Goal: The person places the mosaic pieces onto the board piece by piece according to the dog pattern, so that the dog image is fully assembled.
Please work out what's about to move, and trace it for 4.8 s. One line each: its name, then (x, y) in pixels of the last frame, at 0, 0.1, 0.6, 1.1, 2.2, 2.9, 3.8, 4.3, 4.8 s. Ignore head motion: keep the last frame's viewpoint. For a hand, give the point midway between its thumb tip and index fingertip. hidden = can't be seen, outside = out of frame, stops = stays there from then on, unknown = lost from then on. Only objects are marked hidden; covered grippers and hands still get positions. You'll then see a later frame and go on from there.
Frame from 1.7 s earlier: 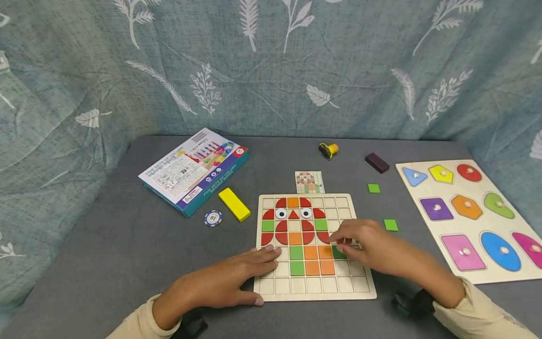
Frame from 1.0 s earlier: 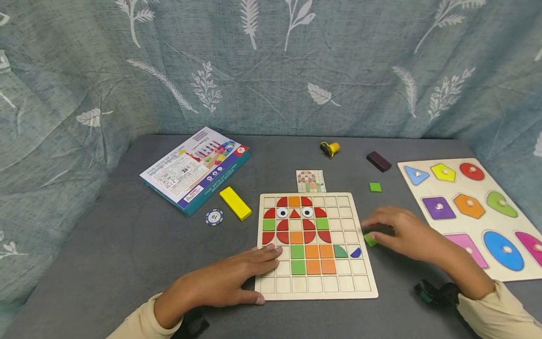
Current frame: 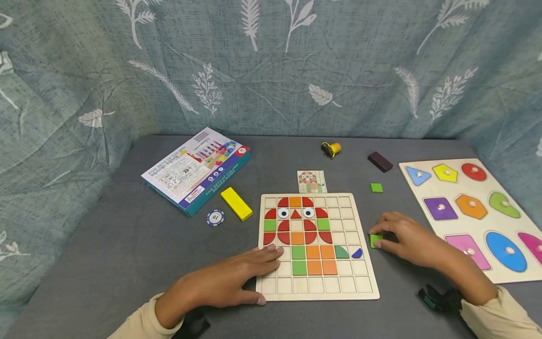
green square mosaic tile: (376, 241) (377, 241) (371, 236) (357, 248) (345, 267) stops
right hand: (357, 236) (358, 237) (354, 231) (340, 241) (328, 260) (339, 245) (371, 220) stops

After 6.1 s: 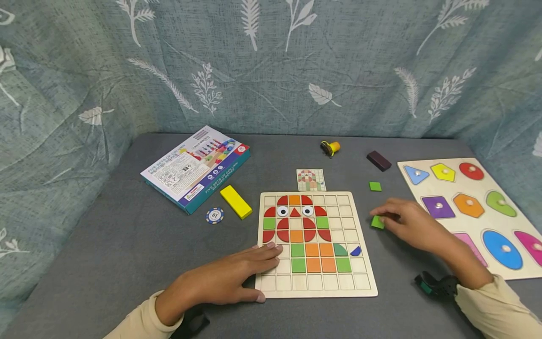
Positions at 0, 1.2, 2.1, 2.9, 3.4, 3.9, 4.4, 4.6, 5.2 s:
green square mosaic tile: (378, 222) (328, 241) (299, 275) (299, 282) stops
right hand: (361, 216) (313, 235) (284, 268) (283, 269) (305, 229) (336, 199) (354, 187) stops

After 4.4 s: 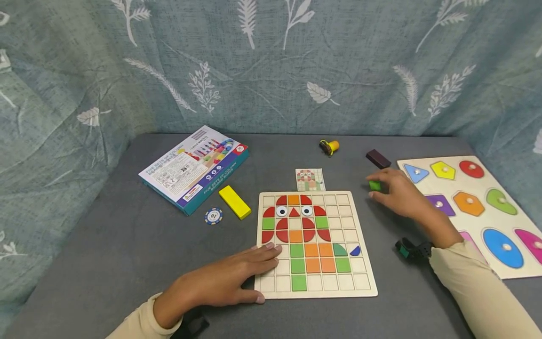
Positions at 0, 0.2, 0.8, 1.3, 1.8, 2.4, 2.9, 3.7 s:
green square mosaic tile: (374, 186) (374, 186) (374, 186) (375, 192) (367, 204) (359, 229) (353, 246) hidden
right hand: (354, 186) (355, 185) (357, 184) (360, 189) (352, 198) (341, 222) (336, 240) unknown

